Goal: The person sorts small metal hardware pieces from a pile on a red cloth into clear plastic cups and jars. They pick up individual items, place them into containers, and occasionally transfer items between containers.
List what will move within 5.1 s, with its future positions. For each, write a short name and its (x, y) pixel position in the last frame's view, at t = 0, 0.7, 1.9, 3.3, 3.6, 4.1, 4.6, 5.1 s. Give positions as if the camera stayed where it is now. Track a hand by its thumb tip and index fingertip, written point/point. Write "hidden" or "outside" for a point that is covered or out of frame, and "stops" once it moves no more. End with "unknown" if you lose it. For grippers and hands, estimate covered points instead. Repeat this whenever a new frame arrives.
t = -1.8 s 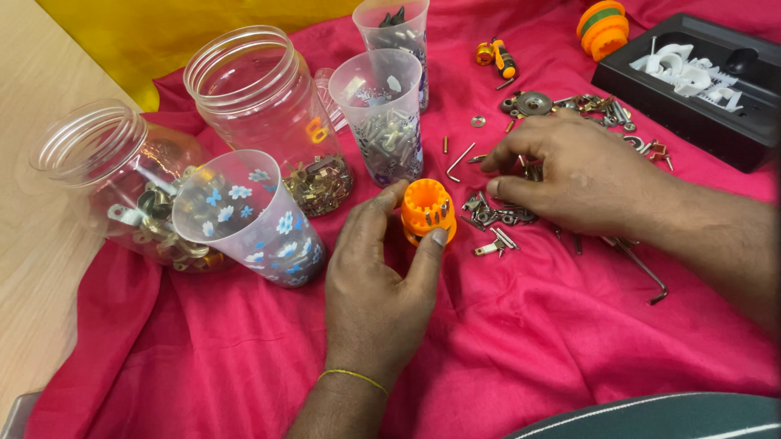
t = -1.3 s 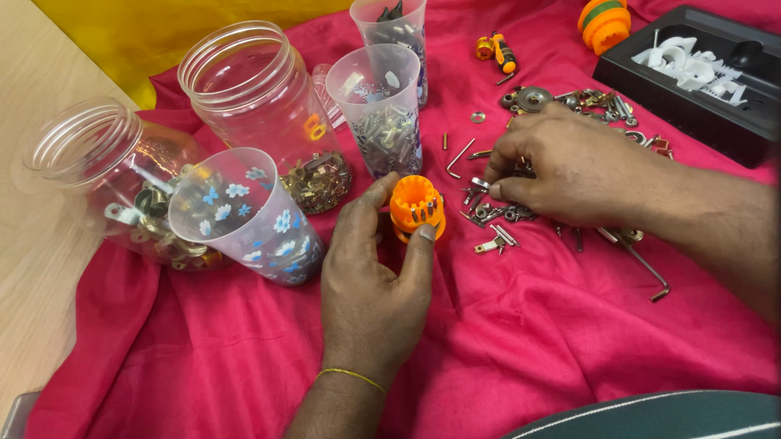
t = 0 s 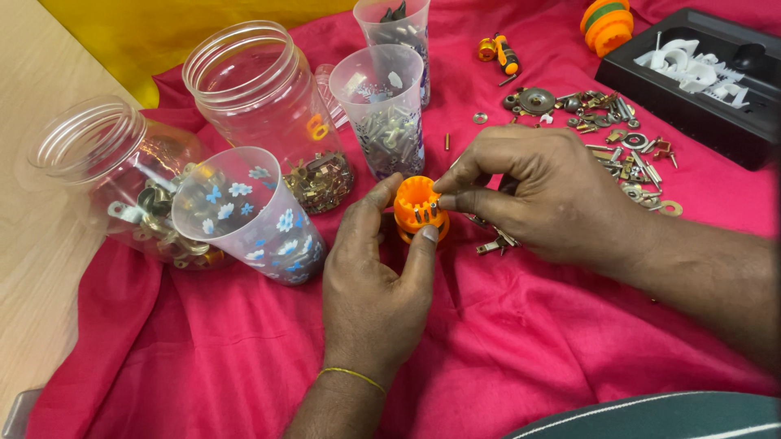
orange screwdriver bit holder: (420, 206) (421, 207) (419, 210) (416, 207) (421, 209) (412, 207) (435, 192) (445, 185)
small metal screwdriver bit: hidden hidden (480, 198) (436, 208) hidden hidden hidden hidden
left hand: (427, 230)/(396, 178) (427, 231)/(397, 179) (429, 231)/(400, 182) (430, 228)/(397, 180) (429, 231)/(398, 176) (416, 227)/(386, 172) (450, 207)/(412, 156) (466, 202)/(427, 154)
right hand: (450, 202)/(447, 191) (458, 203)/(454, 189) (489, 201)/(490, 185) (456, 213)/(452, 195) (474, 195)/(470, 175) (507, 184)/(494, 177) (491, 177)/(483, 165) (486, 173)/(472, 145)

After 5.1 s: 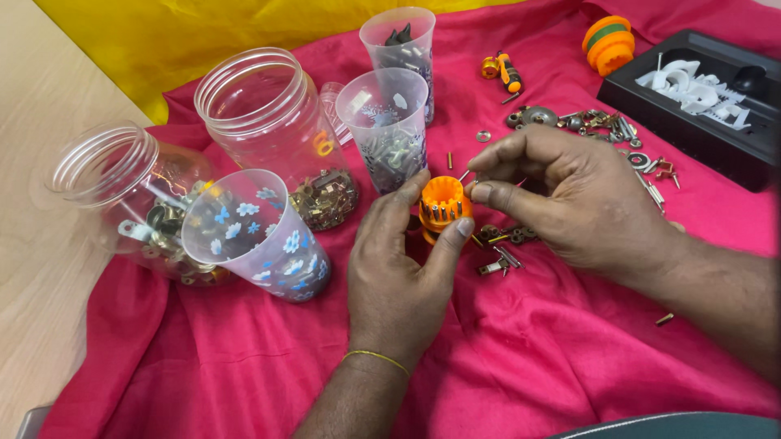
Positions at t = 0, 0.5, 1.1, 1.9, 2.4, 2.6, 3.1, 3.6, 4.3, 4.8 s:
orange screwdriver bit holder: (444, 206) (441, 204) (438, 207) (445, 214) (447, 216) (447, 218) (421, 215) (420, 224) (424, 225) (433, 231)
small metal screwdriver bit: hidden hidden (582, 167) (479, 183) (476, 197) (476, 199) hidden hidden hidden hidden
small metal screwdriver bit: hidden hidden hidden hidden hidden hidden (506, 204) (509, 225) (436, 189) (449, 191)
left hand: (464, 222)/(426, 175) (462, 219)/(425, 175) (449, 218)/(422, 174) (462, 227)/(430, 187) (465, 228)/(434, 189) (467, 231)/(437, 191) (443, 219)/(403, 179) (445, 239)/(403, 193) (463, 238)/(409, 205) (478, 248)/(423, 209)
right hand: (484, 193)/(471, 165) (475, 201)/(472, 187) (594, 166)/(591, 151) (501, 185)/(485, 174) (491, 190)/(470, 153) (488, 199)/(463, 170) (509, 198)/(505, 174) (523, 224)/(512, 215) (496, 180)/(479, 166) (468, 193)/(460, 182)

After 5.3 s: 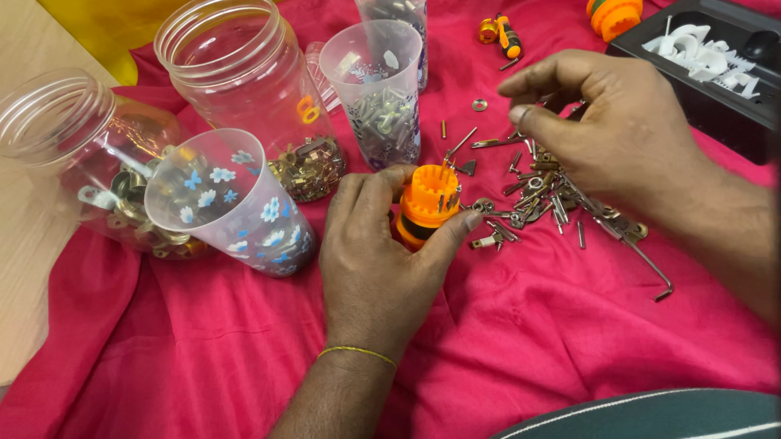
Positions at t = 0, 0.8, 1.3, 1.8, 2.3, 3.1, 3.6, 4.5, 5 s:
small metal screwdriver bit: hidden (505, 173) (509, 177) (496, 159) (459, 176) hidden hidden hidden hidden
small metal screwdriver bit: hidden hidden hidden hidden hidden hidden hidden (454, 144) (440, 167)
right hand: (512, 128)/(501, 106) (515, 163)/(515, 148) (519, 176)/(509, 158) (501, 167)/(500, 157) (481, 174)/(461, 119) (500, 165)/(497, 140) (484, 178)/(478, 162) (465, 156)/(453, 139) (458, 170)/(454, 159)

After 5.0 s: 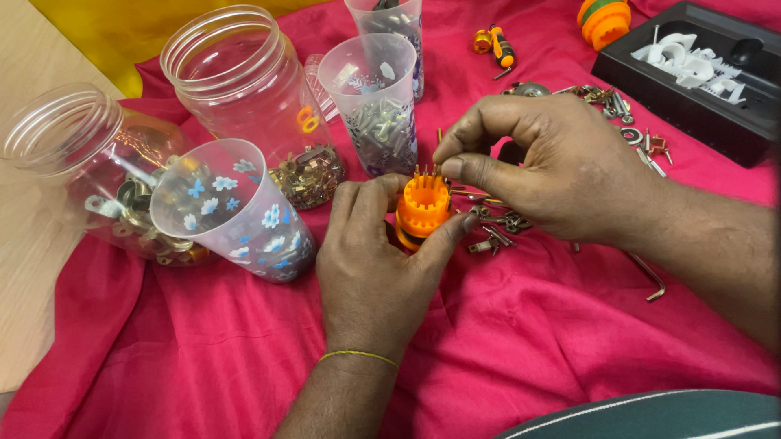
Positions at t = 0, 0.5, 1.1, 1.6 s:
left hand: (465, 222)/(405, 185) (466, 221)/(407, 186) (458, 215)/(404, 191) (443, 241)/(403, 181)
right hand: (454, 172)/(450, 162) (466, 171)/(454, 161) (456, 203)/(430, 170) (521, 130)/(510, 125)

